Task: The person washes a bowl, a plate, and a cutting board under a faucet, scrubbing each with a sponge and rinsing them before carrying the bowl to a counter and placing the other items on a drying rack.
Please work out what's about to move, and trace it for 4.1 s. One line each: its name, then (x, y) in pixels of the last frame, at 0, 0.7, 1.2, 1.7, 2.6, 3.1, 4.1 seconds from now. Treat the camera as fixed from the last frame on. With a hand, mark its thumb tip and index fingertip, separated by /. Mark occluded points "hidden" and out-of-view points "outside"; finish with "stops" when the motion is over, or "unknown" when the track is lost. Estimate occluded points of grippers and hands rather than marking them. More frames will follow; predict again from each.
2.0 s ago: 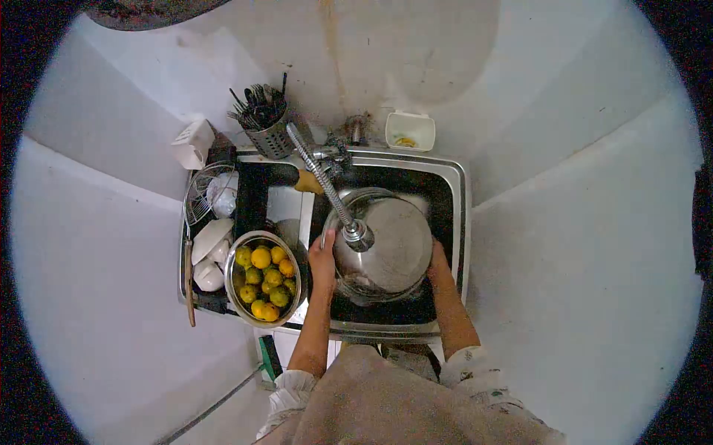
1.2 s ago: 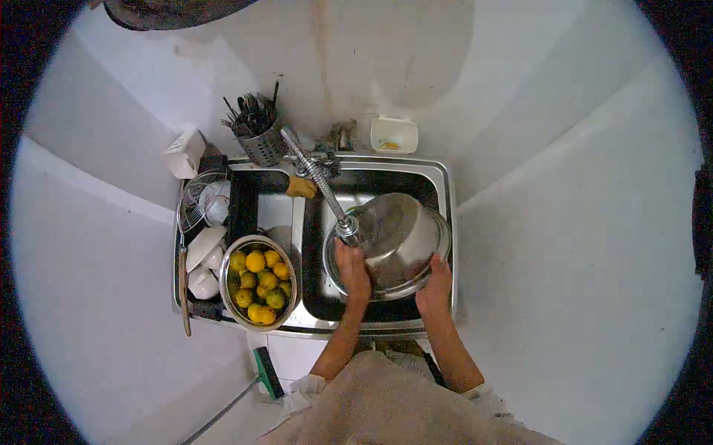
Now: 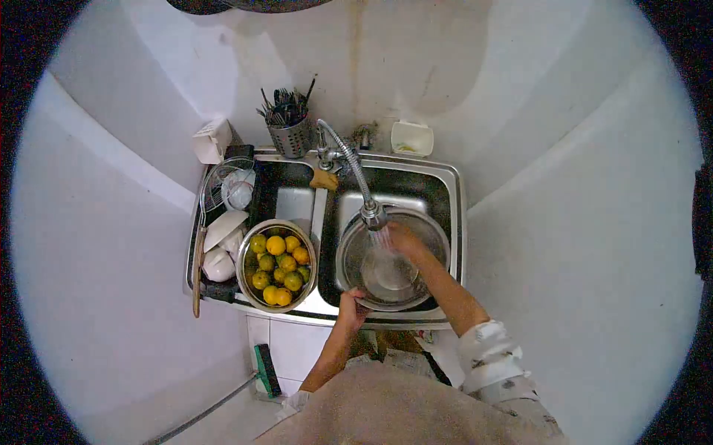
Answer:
large steel bowl: (392, 259) (381, 253) (380, 260) (408, 272) (438, 235) (473, 226) (503, 290)
left hand: (361, 286)/(366, 283) (361, 274)/(334, 243) (360, 281)/(344, 267) (379, 314)/(384, 309) (437, 294)/(439, 287) (454, 289)/(457, 284) (443, 205)/(461, 189)
right hand: (381, 231)/(380, 233) (400, 270)/(399, 258) (425, 264)/(432, 253) (457, 249)/(460, 235) (421, 267)/(423, 241) (455, 242)/(459, 217) (552, 293)/(579, 282)

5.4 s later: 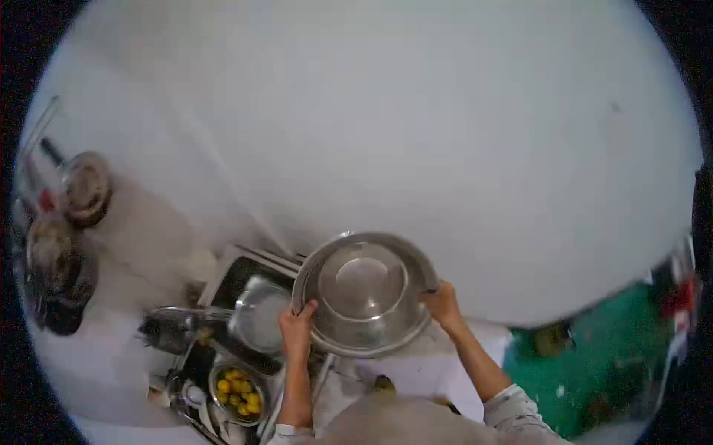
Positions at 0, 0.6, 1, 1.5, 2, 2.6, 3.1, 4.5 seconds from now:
large steel bowl: (364, 293) (621, 367) (651, 373) (665, 347) (677, 273) (659, 204) (635, 143) (591, 97)
small steel bowl: hidden hidden (586, 96) (586, 96) (586, 96) (586, 96) (586, 96) (595, 83)
left hand: (312, 302)/(307, 297) (610, 357)/(606, 351) (639, 379)/(639, 374) (668, 327)/(662, 324) (670, 283)/(669, 283) (661, 214)/(659, 215) (640, 154)/(640, 155) (596, 101)/(595, 102)
right hand: (420, 293)/(419, 285) (600, 400)/(601, 400) (628, 385)/(629, 385) (650, 375)/(651, 374) (680, 290)/(679, 287) (674, 213)/(672, 213) (643, 138)/(641, 138) (603, 91)/(602, 89)

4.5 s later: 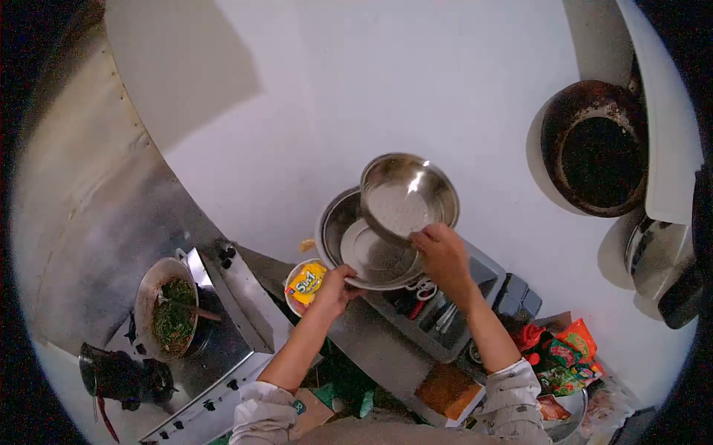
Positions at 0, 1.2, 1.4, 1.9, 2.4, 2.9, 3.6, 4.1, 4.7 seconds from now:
large steel bowl: (365, 243) (391, 224) (391, 224) (391, 224) hidden hidden hidden hidden hidden
small steel bowl: (409, 197) (392, 222) (392, 222) (392, 222) hidden hidden hidden hidden hidden
left hand: (350, 265)/(355, 266) (341, 325)/(324, 310) (310, 424)/(304, 414) outside unknown
right hand: (421, 244)/(416, 235) (344, 306)/(346, 298) (281, 420)/(279, 413) outside unknown

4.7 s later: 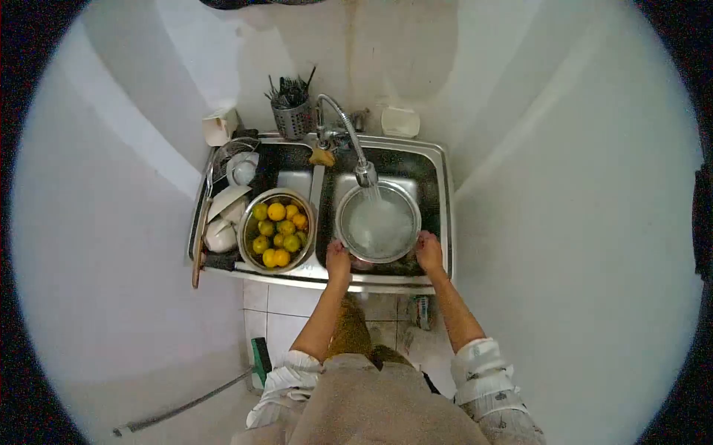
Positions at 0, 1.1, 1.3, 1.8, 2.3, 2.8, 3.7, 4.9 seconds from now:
large steel bowl: (378, 221) (383, 224) (386, 222) (399, 212) (417, 215) (422, 226) (352, 314) (348, 302)
left hand: (345, 243)/(342, 236) (346, 241)/(337, 236) (344, 238)/(334, 231) (372, 245)/(358, 236) (395, 259)/(398, 257) (395, 270)/(394, 256) (333, 360)/(328, 354) (335, 343)/(320, 337)
right hand: (413, 243)/(416, 234) (422, 209)/(425, 203) (424, 201)/(426, 195) (426, 173)/(423, 159) (415, 153)/(408, 147) (459, 203)/(455, 186) (420, 235)/(420, 233) (411, 240)/(410, 235)

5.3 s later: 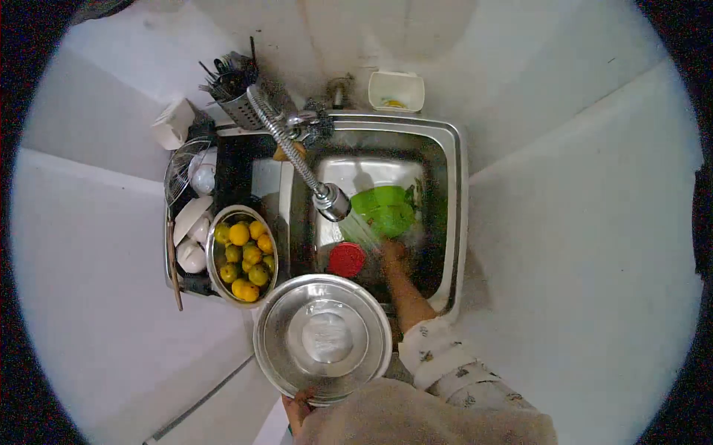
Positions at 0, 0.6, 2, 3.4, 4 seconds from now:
large steel bowl: (323, 339) (320, 334) (332, 336) (333, 327) (334, 324)
green plastic plate: (377, 214) (399, 251) (348, 199) stops
left hand: (302, 385)/(290, 375) (306, 387)/(295, 373) (312, 385)/(301, 374) (313, 377)/(300, 363) (316, 371)/(295, 353)
right hand: (383, 236)/(385, 235) (408, 244)/(415, 249) (365, 201)/(364, 197) (395, 243)/(403, 242) (355, 210)/(362, 205)

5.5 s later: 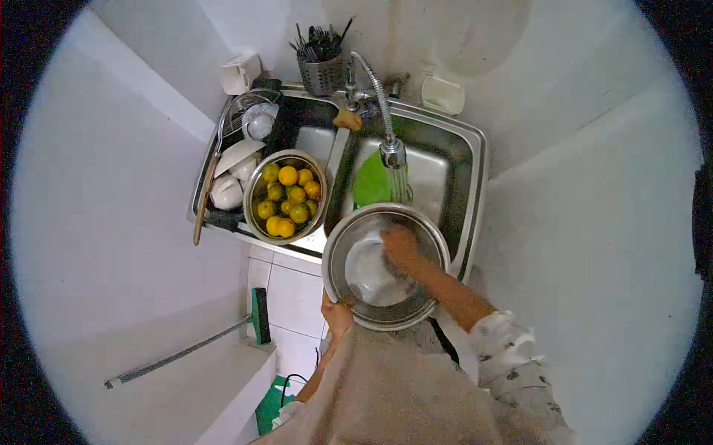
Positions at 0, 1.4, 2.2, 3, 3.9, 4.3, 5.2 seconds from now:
large steel bowl: (385, 267) (390, 268) (393, 264) (389, 249) (422, 225) (440, 199) (398, 198)
green and yellow sponge: (387, 237) (360, 260) (345, 263) (405, 241) (445, 197) (467, 169) hidden
left hand: (345, 296)/(336, 276) (348, 294)/(341, 276) (343, 271)/(343, 265) (342, 262)/(342, 254) (394, 226)/(379, 209) (420, 190)/(410, 196) (357, 189)/(362, 192)
right hand: (381, 248)/(380, 242) (363, 269)/(358, 260) (352, 264)/(348, 247) (412, 249)/(408, 240) (432, 231)/(424, 218) (449, 174)/(461, 161) (450, 191)/(449, 192)

